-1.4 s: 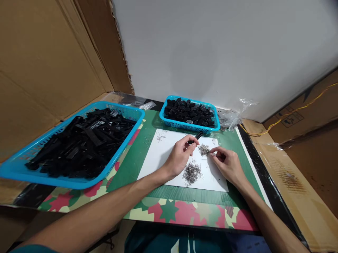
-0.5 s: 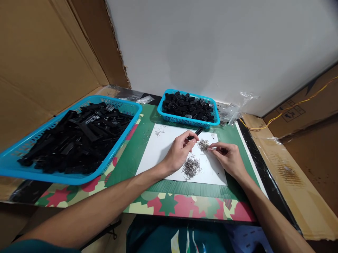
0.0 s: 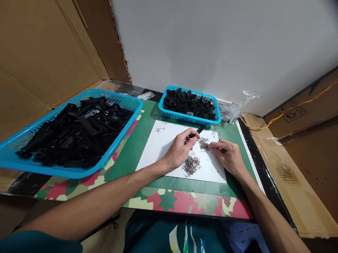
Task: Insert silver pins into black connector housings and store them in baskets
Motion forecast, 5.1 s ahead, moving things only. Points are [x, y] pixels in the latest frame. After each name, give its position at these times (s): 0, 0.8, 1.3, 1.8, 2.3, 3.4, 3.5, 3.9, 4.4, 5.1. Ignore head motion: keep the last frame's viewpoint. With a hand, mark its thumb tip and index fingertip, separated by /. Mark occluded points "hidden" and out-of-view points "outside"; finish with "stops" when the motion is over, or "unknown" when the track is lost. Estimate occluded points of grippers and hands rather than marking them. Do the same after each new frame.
black connector housing: [196, 132] [200, 133] [205, 138] [208, 153] stops
left hand: [198, 137]/[200, 140] [201, 140]/[204, 141] [207, 146]/[206, 149] [209, 157]/[212, 152] [207, 158]/[210, 154] [205, 157]/[210, 155] [204, 157]/[210, 155] [204, 157]/[209, 155] [204, 156]/[208, 155] [206, 159]/[210, 156]
right hand: [212, 146]/[209, 148] [213, 141]/[213, 144] [208, 148]/[207, 151] [219, 145]/[224, 150] [215, 153]/[216, 156] [216, 149]/[213, 153] [220, 145]/[213, 148] [218, 147]/[214, 147] [222, 150]/[222, 154] [222, 146]/[217, 149]

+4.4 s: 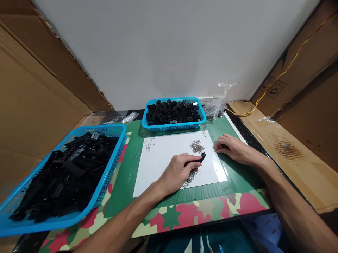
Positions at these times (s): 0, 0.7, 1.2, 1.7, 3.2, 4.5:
left hand: [198, 162]/[203, 159] [200, 164]/[204, 159] [200, 164]/[205, 160] [198, 163]/[205, 159] [151, 104]/[148, 102] [98, 109]/[94, 111]
right hand: [216, 149]/[217, 153] [211, 147]/[209, 150] [210, 145]/[211, 150] [208, 148]/[210, 152] [209, 154]/[211, 158] [214, 144]/[210, 149]

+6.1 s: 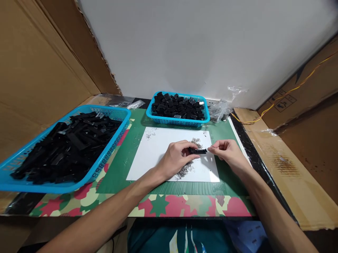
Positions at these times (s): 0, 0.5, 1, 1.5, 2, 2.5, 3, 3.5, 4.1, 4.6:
black connector housing: [198, 151] [198, 155] [198, 155] [198, 154] [197, 154] [197, 153] [196, 147] [188, 128] [188, 128] [192, 134]
thin metal insertion tool: hidden hidden hidden hidden [217, 141] [212, 140] [224, 134] hidden hidden hidden
left hand: [200, 156]/[199, 150] [201, 162]/[199, 157] [202, 162]/[198, 158] [200, 160]/[198, 158] [199, 159]/[198, 156] [199, 158]/[199, 156] [198, 148]/[197, 145] [189, 135]/[189, 133] [189, 137]/[189, 137] [194, 144]/[195, 142]
right hand: [207, 149]/[213, 153] [206, 155]/[209, 158] [204, 151]/[208, 157] [204, 153]/[206, 156] [209, 140]/[209, 145] [206, 140]/[204, 146] [217, 135]/[212, 138] [208, 145]/[207, 147] [199, 159]/[198, 159] [200, 156]/[200, 159]

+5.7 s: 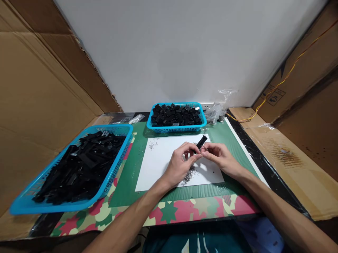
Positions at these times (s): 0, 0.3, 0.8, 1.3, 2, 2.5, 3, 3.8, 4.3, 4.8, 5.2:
black connector housing: [200, 143] [197, 141] [198, 141] [201, 144] [202, 143] [203, 145] [204, 144] [202, 153] [205, 159] [198, 161] [199, 162]
thin metal insertion tool: hidden hidden hidden hidden [212, 162] [211, 163] [211, 165] hidden hidden [206, 143] [205, 144]
left hand: [203, 153]/[200, 154] [200, 150]/[197, 150] [201, 151]/[200, 152] [201, 152]/[201, 155] [202, 154]/[198, 142] [202, 156]/[202, 141] [202, 155]/[202, 142] [203, 157]/[203, 149] [203, 162]/[203, 158] [204, 163]/[204, 162] [204, 164]/[204, 164]
right hand: [202, 153]/[203, 156] [201, 153]/[199, 153] [204, 152]/[202, 153] [203, 153]/[202, 154] [207, 153]/[201, 154] [208, 155]/[203, 157] [207, 156]/[202, 157] [209, 152]/[204, 156] [212, 148]/[202, 147] [201, 151]/[202, 147] [200, 152]/[203, 151]

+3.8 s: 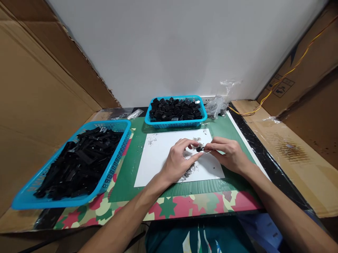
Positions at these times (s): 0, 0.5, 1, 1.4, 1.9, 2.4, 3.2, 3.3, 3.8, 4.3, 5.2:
black connector housing: [201, 149] [204, 154] [197, 157] [198, 158] [195, 157] [165, 104] hidden hidden hidden hidden hidden
thin metal insertion tool: hidden hidden [206, 138] [205, 140] [203, 143] [223, 131] [202, 135] [200, 137] [205, 136] [209, 140] [208, 140]
left hand: [202, 153]/[202, 145] [202, 158]/[202, 154] [203, 159]/[203, 158] [203, 160]/[204, 160] [201, 158]/[202, 160] [162, 107]/[160, 108] [172, 96]/[169, 95] [172, 95]/[169, 93] [174, 96]/[175, 97] [133, 100]/[133, 97] [111, 147]/[110, 146]
right hand: [208, 148]/[204, 152] [211, 144]/[201, 143] [200, 147]/[201, 143] [199, 148]/[202, 147] [199, 149]/[202, 151] [217, 137]/[218, 133] [203, 141]/[200, 142] [202, 142]/[199, 143] [208, 139]/[202, 141] [208, 143]/[207, 145] [211, 141]/[213, 146]

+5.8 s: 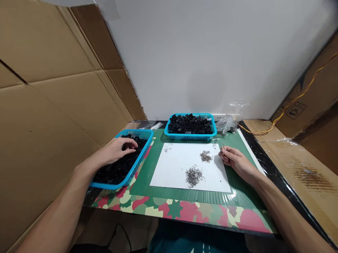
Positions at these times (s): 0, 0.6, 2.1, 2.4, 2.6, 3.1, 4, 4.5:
black connector housing: hidden [118, 140] [206, 141] [201, 142] [197, 143] [189, 149] [191, 145] [200, 145]
left hand: [139, 149]/[136, 149] [127, 139]/[125, 140] [203, 145]/[205, 143] unknown
right hand: [221, 148]/[225, 155] [218, 153]/[219, 156] [220, 149]/[222, 149] [220, 149]/[221, 148] [219, 150]/[219, 150] [216, 152]/[216, 151] [218, 152]/[218, 151] [215, 153]/[215, 153]

